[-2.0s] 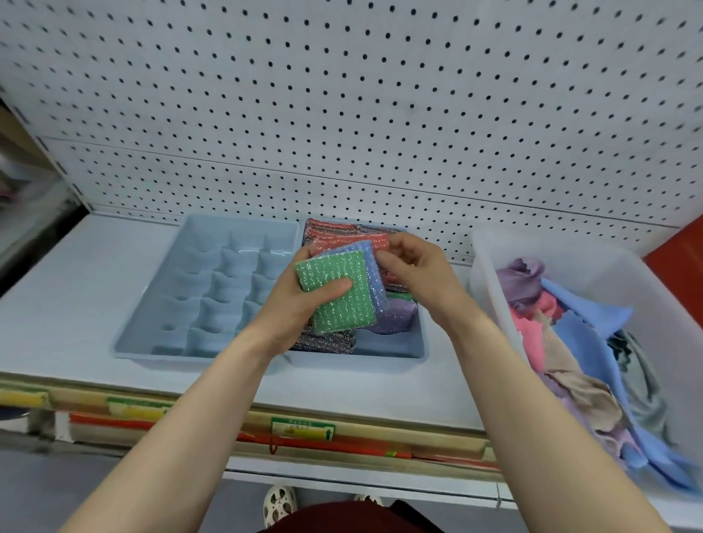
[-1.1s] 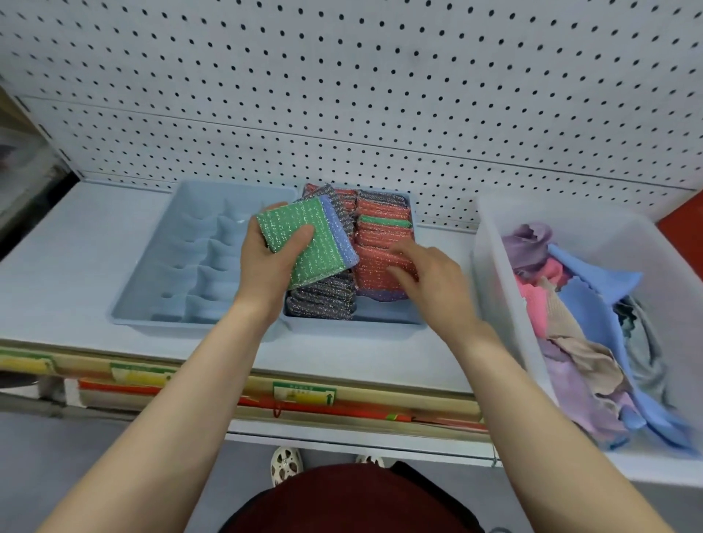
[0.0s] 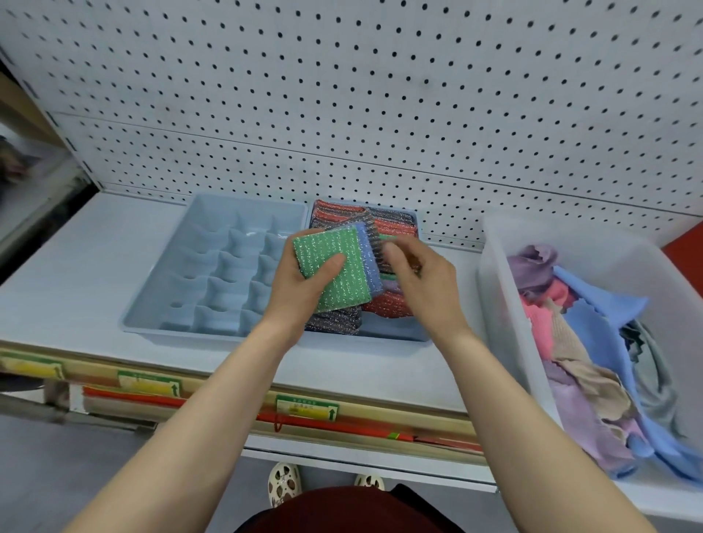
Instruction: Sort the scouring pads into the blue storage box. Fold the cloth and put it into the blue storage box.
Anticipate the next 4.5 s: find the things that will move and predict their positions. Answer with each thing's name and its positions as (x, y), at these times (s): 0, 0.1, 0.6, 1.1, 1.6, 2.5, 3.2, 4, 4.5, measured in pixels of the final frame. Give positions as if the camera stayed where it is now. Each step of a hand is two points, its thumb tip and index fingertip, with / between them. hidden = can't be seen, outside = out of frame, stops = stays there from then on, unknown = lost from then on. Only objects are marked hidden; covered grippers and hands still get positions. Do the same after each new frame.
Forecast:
green scouring pad: (334, 268) (344, 273) (302, 267) (322, 275) (332, 272) (327, 280) (368, 323) (358, 320) hidden
blue scouring pad: (368, 258) (379, 262) (337, 248) (349, 255) (370, 263) (374, 314) stops
dark gray scouring pad: (371, 233) (388, 242) (396, 300) (384, 312) stops
blue cloth: (602, 346) (602, 346) (602, 346) (602, 346) (602, 346) (602, 346) (602, 346) (602, 346) (601, 331)
left hand: (340, 256)/(323, 237) (348, 261)/(337, 239) (301, 247)/(285, 234) (313, 259)/(297, 242) (323, 259)/(320, 241) (319, 268)/(308, 256) (329, 314)/(335, 295) (333, 313)/(332, 302) (461, 298)/(466, 288)
right hand: (388, 245)/(383, 246) (386, 241)/(382, 234) (408, 295)/(408, 282) (405, 309)/(394, 295) (379, 258)/(378, 248) (365, 286)/(363, 275) (388, 323)/(381, 319) (365, 322)/(368, 308) (600, 328)/(618, 325)

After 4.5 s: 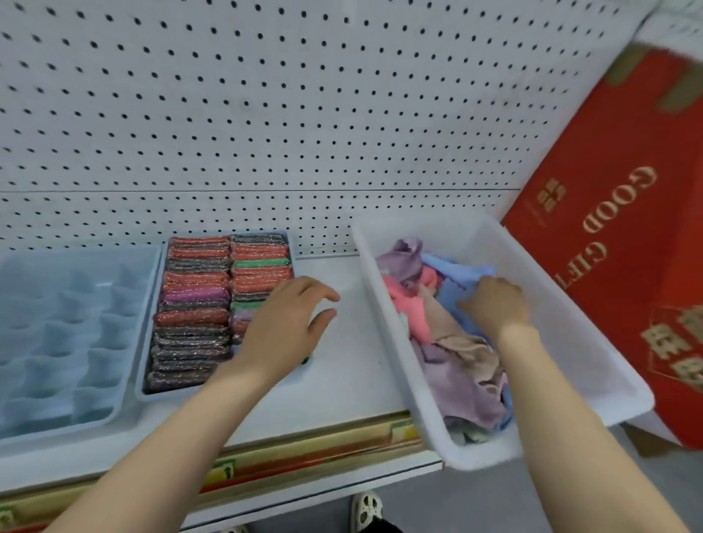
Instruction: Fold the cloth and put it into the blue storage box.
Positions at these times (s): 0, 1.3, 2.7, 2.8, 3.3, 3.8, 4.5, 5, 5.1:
blue cloth: (461, 306) (474, 200) (471, 213) (467, 225) (496, 211) (463, 227) (458, 219) (474, 253) (452, 240)
left hand: (331, 310)/(334, 299) (408, 196)/(381, 204) (447, 183)/(414, 185) (430, 181)/(427, 173) (465, 148)/(457, 140) (471, 160)/(459, 161) (431, 149)/(433, 169) (401, 220)/(434, 214) (403, 209)/(440, 207)
right hand: (464, 302)/(477, 294) (535, 110)/(541, 114) (504, 148)/(488, 136) (504, 157)/(489, 146) (552, 153)/(535, 161) (484, 141)/(476, 163) (460, 204)/(436, 207) (459, 216)/(462, 220) (462, 209)/(454, 206)

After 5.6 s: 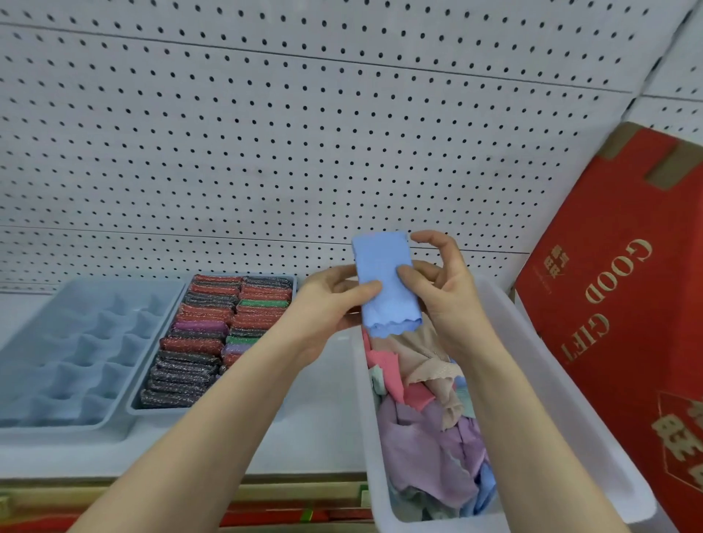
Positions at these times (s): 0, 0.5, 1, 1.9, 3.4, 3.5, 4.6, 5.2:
blue cloth: (387, 282) (360, 285) (341, 299) (139, 347) (82, 305) (86, 306) hidden hidden
beige cloth: (424, 363) (424, 363) (424, 363) (424, 363) hidden hidden (378, 316) (420, 315)
left hand: (375, 282)/(374, 274) (358, 298)/(359, 286) (352, 318)/(333, 286) (130, 344)/(129, 321) (39, 323)/(54, 308) (39, 324)/(55, 310) (362, 312)/(375, 292) (396, 254)/(397, 259)
right hand: (404, 270)/(409, 244) (379, 298)/(373, 296) (355, 308)/(362, 279) (144, 350)/(141, 342) (91, 305)/(87, 310) (93, 305)/(93, 309) (409, 358)/(413, 363) (448, 272)/(446, 271)

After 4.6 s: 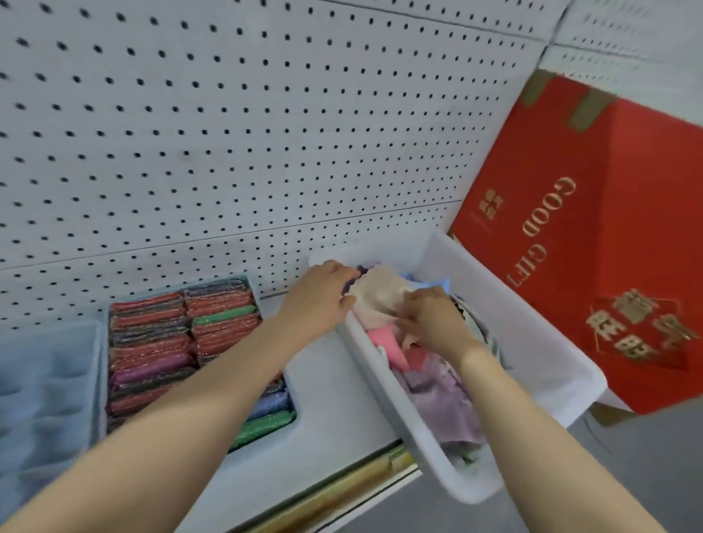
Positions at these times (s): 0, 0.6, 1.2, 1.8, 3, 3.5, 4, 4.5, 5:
beige cloth: (380, 297) (430, 293) (443, 277) (458, 262) (495, 271) (477, 244) (466, 253) (457, 258) (486, 279)
left hand: (352, 296)/(356, 271) (380, 228)/(386, 234) (413, 272)/(387, 266) (372, 214)/(376, 222) (476, 193)/(469, 214) (460, 189)/(471, 184) (441, 197)/(450, 191) (455, 187)/(429, 213) (497, 204)/(499, 206)
right hand: (403, 326)/(408, 329) (435, 236)/(425, 235) (467, 193)/(462, 203) (539, 196)/(543, 208) (527, 199)/(538, 185) (515, 210)/(509, 200) (515, 209)/(511, 203) (496, 197)/(497, 204) (498, 184)/(487, 202)

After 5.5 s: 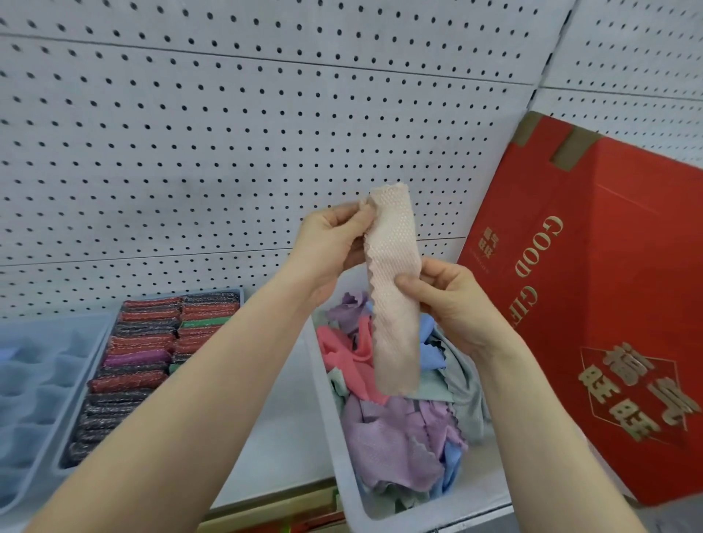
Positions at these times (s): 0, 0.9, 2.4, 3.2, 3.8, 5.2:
beige cloth: (393, 288) (374, 304) (2, 413) outside (32, 350) (38, 352)
left hand: (373, 206)/(385, 216) (339, 262)/(357, 249) outside outside outside (160, 327)/(174, 299)
right hand: (401, 282)/(389, 269) (386, 280)/(382, 288) (12, 433)/(28, 396) outside (32, 350)/(38, 339) (349, 332)/(351, 312)

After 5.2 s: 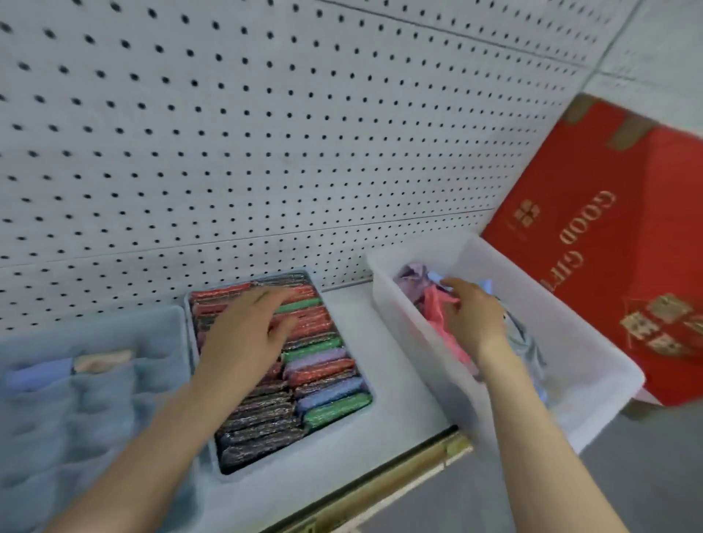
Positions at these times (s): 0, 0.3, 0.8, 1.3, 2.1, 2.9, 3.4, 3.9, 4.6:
pink cloth: (442, 315) (438, 328) (458, 253) (453, 271) (404, 252) (423, 276) (402, 258) (397, 268) (407, 297)
left hand: (297, 317)/(296, 286) (402, 291)/(396, 264) (452, 245)/(454, 246) (478, 235)/(470, 245) (354, 190)/(355, 183) (427, 210)/(368, 193) (406, 196)/(389, 232) (420, 208)/(432, 189) (396, 277)/(391, 255)
right hand: (452, 302)/(445, 284) (435, 321)/(446, 328) (502, 240)/(499, 244) (488, 257)/(490, 256) (472, 190)/(473, 206) (458, 198)/(443, 198) (458, 196)/(464, 206) (440, 185)/(424, 200) (414, 258)/(401, 257)

